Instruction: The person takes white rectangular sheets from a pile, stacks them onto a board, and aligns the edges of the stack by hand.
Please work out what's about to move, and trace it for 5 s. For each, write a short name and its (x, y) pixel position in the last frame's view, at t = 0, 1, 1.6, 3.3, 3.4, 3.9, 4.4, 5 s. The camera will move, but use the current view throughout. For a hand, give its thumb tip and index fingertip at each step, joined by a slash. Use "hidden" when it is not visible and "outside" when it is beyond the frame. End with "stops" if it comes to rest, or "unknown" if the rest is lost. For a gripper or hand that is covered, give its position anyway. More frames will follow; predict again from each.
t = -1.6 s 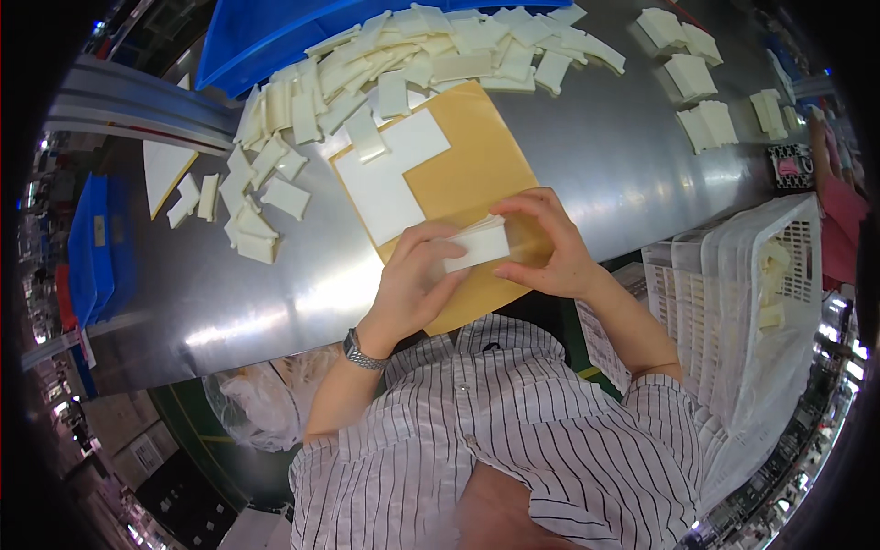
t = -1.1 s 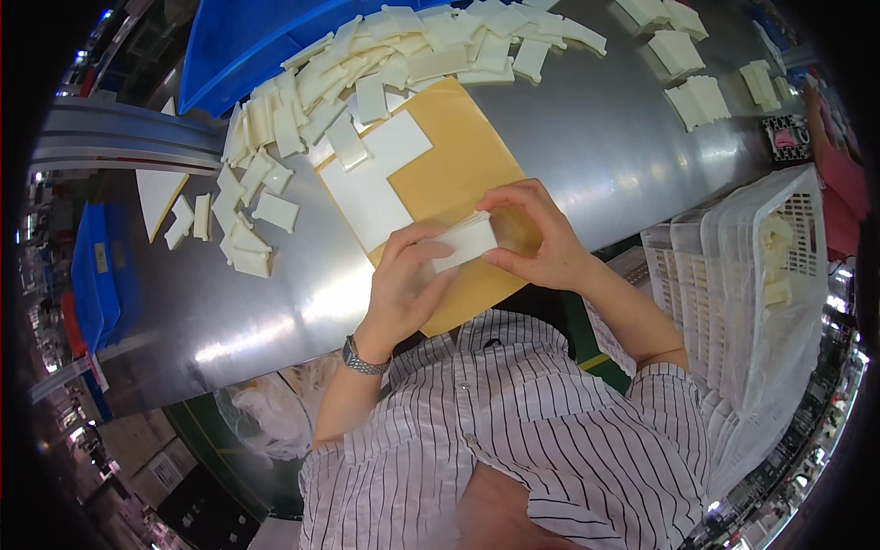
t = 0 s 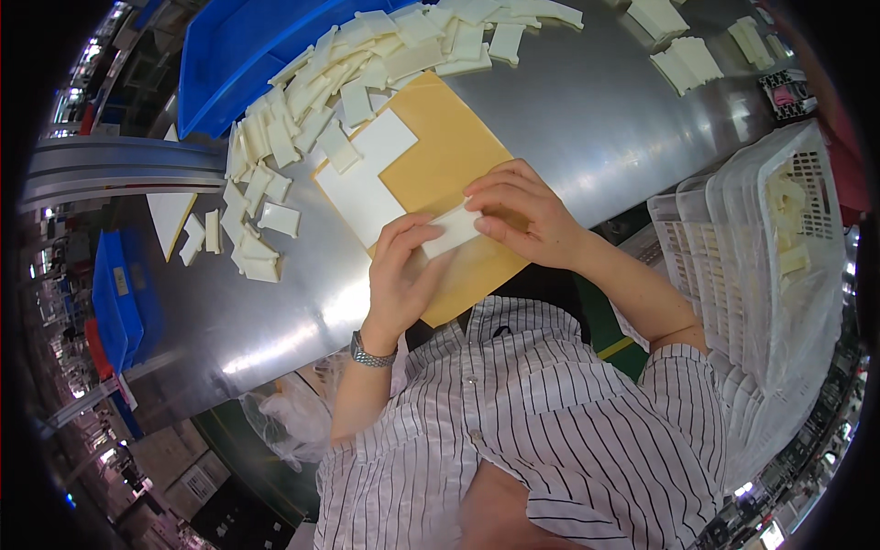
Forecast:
stack of white plastic pieces: (451, 230) (445, 213) (447, 220) (442, 217) (443, 218) (443, 218) (448, 216) (454, 213)
left hand: (445, 258)/(437, 231) (443, 244)/(441, 216) (443, 247)/(442, 217) (454, 240)/(430, 201) (453, 241)/(430, 199) (454, 243)/(433, 198) (457, 240)/(434, 196) (459, 235)/(438, 196)
right hand: (485, 225)/(475, 207) (484, 187)/(479, 185) (493, 210)/(487, 199) (464, 226)/(459, 218) (467, 225)/(462, 219) (463, 226)/(460, 218) (462, 224)/(461, 217) (457, 222)/(462, 210)

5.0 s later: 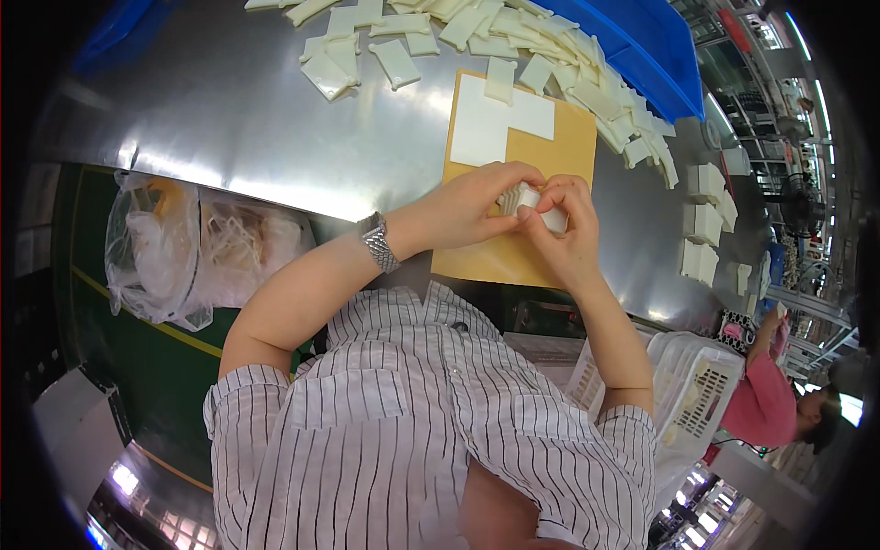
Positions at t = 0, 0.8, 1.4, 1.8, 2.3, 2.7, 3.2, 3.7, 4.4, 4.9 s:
white adhesive pad: (531, 124) (531, 124) (531, 124) (531, 124) (531, 128) (613, 109) (611, 208) (585, 205) (585, 203) (589, 194)
cream plastic plate: (499, 80) (499, 80) (499, 80) (499, 80) (499, 80) (499, 80) (500, 84) (502, 83) (526, 212) (521, 212)
left hand: (525, 224)/(539, 186) (517, 227)/(540, 200) (517, 222)/(538, 193) (510, 221)/(537, 200) (510, 229)/(529, 219) (513, 208)/(533, 192) (482, 71)/(501, 77) (479, 72)/(509, 75) (490, 224)/(518, 215) (489, 228)/(516, 216)
right hand: (524, 214)/(541, 210) (573, 203)/(573, 189) (563, 216)/(566, 194) (552, 222)/(560, 205) (537, 140)/(539, 116) (632, 111)/(621, 96) (610, 209)/(620, 190) (585, 206)/(599, 184) (563, 218)/(587, 214) (576, 215)/(588, 207)

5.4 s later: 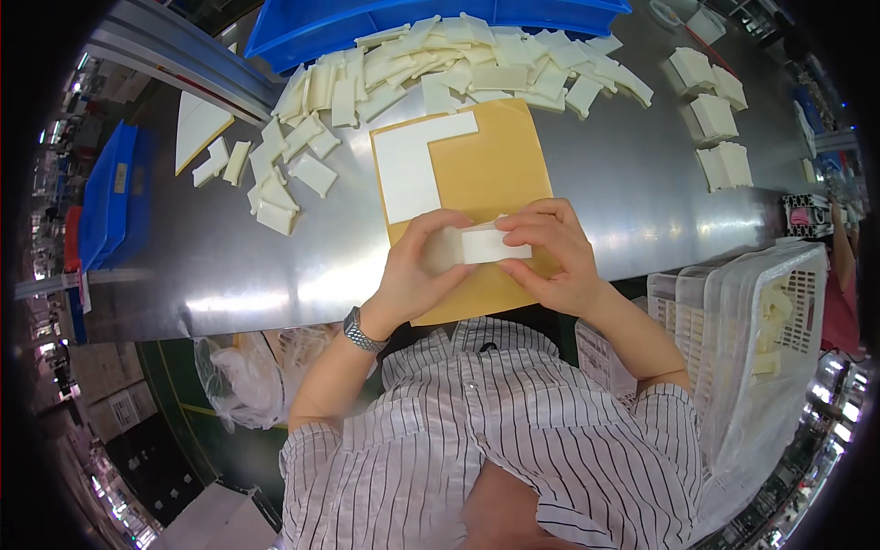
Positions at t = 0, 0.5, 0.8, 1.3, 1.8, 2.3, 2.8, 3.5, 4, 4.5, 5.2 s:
stack of white plastic pieces: (474, 247) (478, 246) (477, 245) (482, 240) (483, 237) (492, 235) (493, 235) (492, 237) (492, 237) (494, 240) (485, 238)
white adhesive pad: (451, 126) (451, 126) (451, 126) (451, 126) (451, 126) (443, 128) (434, 95) (572, 147) (568, 182) (558, 172) (508, 243)
cream plastic plate: (314, 175) (314, 175) (314, 175) (314, 175) (314, 175) (314, 175) (314, 175) (352, 195) (330, 198) (495, 242) (471, 241)
left hand: (465, 266)/(459, 218) (469, 268)/(458, 215) (469, 265)/(460, 217) (467, 263)/(466, 229) (471, 262)/(472, 228) (476, 263)/(493, 225) (484, 264)/(498, 220) (335, 219)/(348, 197) (332, 209)/(327, 180) (480, 273)/(497, 243) (467, 264)/(465, 214)
right hand: (509, 261)/(511, 239) (503, 259)/(503, 230) (502, 259)/(501, 232) (515, 261)/(516, 213) (514, 249)/(512, 221) (456, 132)/(449, 110) (462, 90)/(457, 71) (575, 152)/(578, 126) (564, 191)/(576, 177) (557, 196)/(570, 190) (523, 260)/(528, 230)

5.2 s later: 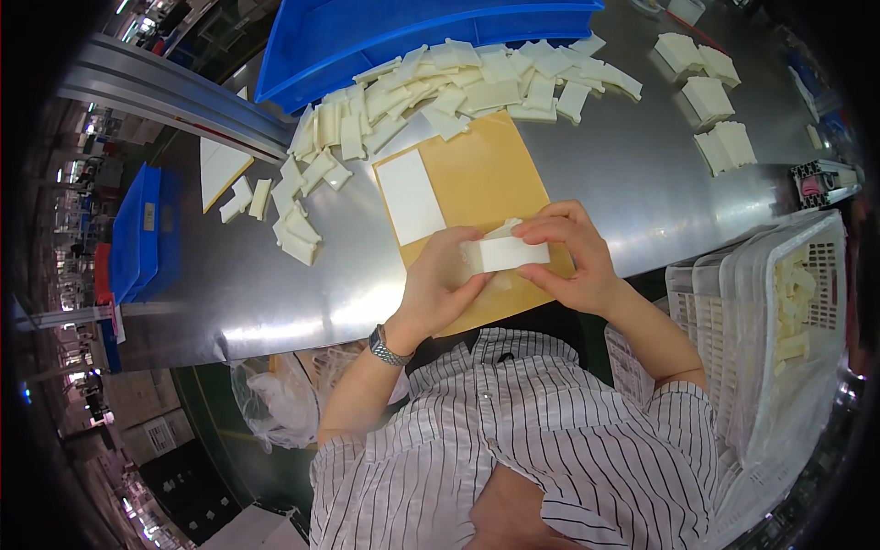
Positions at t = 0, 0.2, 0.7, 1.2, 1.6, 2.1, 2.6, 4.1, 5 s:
stack of white plastic pieces: (495, 250) (497, 251) (498, 249) (497, 247) (497, 245) (490, 227) (483, 229) stops
white adhesive pad: (514, 253) (505, 256) (500, 254) (498, 248) (497, 248) (490, 229) stops
white adhesive pad: (422, 227) (422, 227) (422, 227) (422, 227) (422, 227) (445, 111) (579, 170) (540, 177) (540, 176)
cream plastic plate: hidden hidden hidden hidden hidden hidden (340, 134) (436, 299) (379, 243)
left hand: (479, 276)/(471, 229) (482, 276)/(471, 228) (483, 277)/(478, 239) (480, 276)/(494, 255) (486, 275)/(502, 260) (483, 261)/(493, 239) (354, 148)/(333, 136) (402, 305)/(411, 297) (376, 262)/(382, 237)
right hand: (529, 267)/(528, 238) (520, 270)/(518, 242) (515, 268)/(512, 245) (526, 257)/(529, 213) (476, 207)/(464, 193) (472, 91)/(460, 89) (599, 181)/(591, 181) (551, 197)/(555, 204) (550, 196)/(556, 204)

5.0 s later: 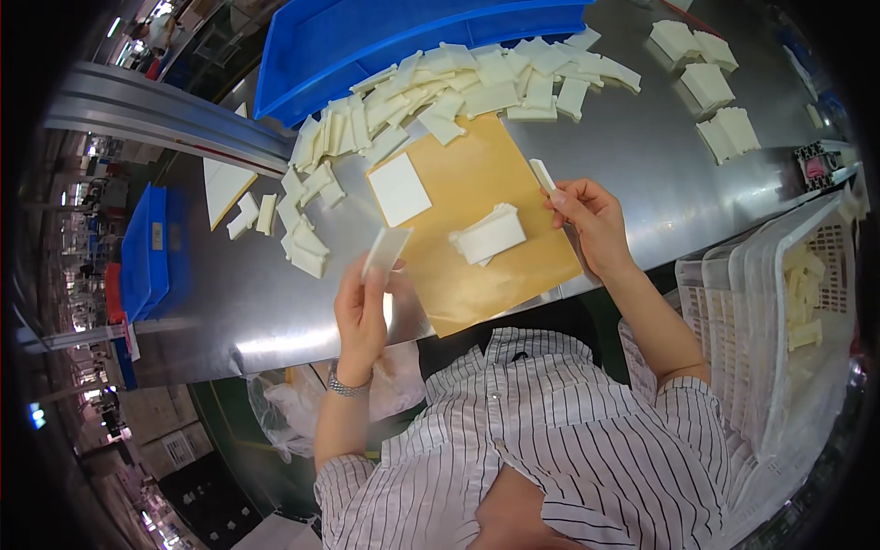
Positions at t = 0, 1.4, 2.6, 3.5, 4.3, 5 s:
stack of white plastic pieces: (488, 235) (489, 238) (486, 229) (478, 227) (471, 225) (471, 226)
white adhesive pad: (543, 177) (494, 240) (489, 230) (482, 227) (470, 226) (470, 228)
cream plastic plate: (386, 254) (475, 235) hidden hidden hidden hidden
left hand: (384, 274)/(389, 248) (471, 266)/(458, 220) (482, 258)/(482, 231) (476, 250)/(478, 224) stops
right hand: (555, 197)/(561, 205) (516, 253)/(509, 233) (505, 253)/(493, 199) (507, 212)/(495, 200) (488, 234)/(496, 224) (490, 226)/(502, 224)

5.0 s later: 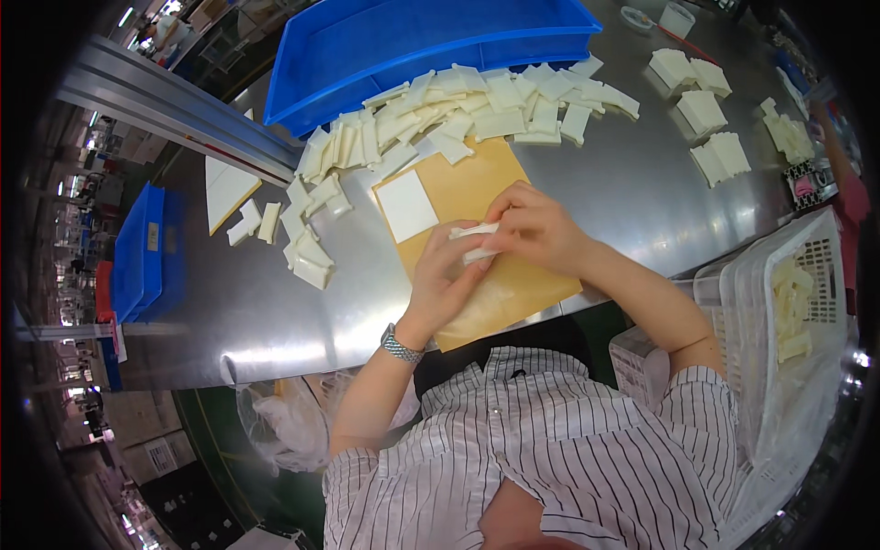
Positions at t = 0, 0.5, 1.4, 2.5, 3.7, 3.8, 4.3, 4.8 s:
stack of white plastic pieces: (477, 242) (485, 240) (488, 247) (470, 251) (455, 246) (459, 248) (475, 245) (484, 246)
white adhesive pad: (477, 243) (487, 240) (489, 245) (468, 254) (447, 246) (452, 248) (476, 247) (485, 247)
white adhesive pad: (414, 225) (414, 225) (414, 225) (414, 225) (414, 225) (414, 225) (414, 225) (400, 148)
left hand: (487, 264)/(487, 236) (478, 256)/(482, 238) (483, 279)/(491, 238) (459, 280)/(462, 262) (445, 274)/(443, 255) (445, 268)/(445, 247) (473, 274)/(474, 251) (480, 278)/(482, 252)
right hand: (496, 242)/(507, 240) (510, 222)/(501, 217) (509, 262)/(491, 221) (517, 258)/(514, 240) (527, 221)/(517, 211) (538, 206)/(529, 202) (456, 198)/(438, 200) (414, 145)/(406, 147)

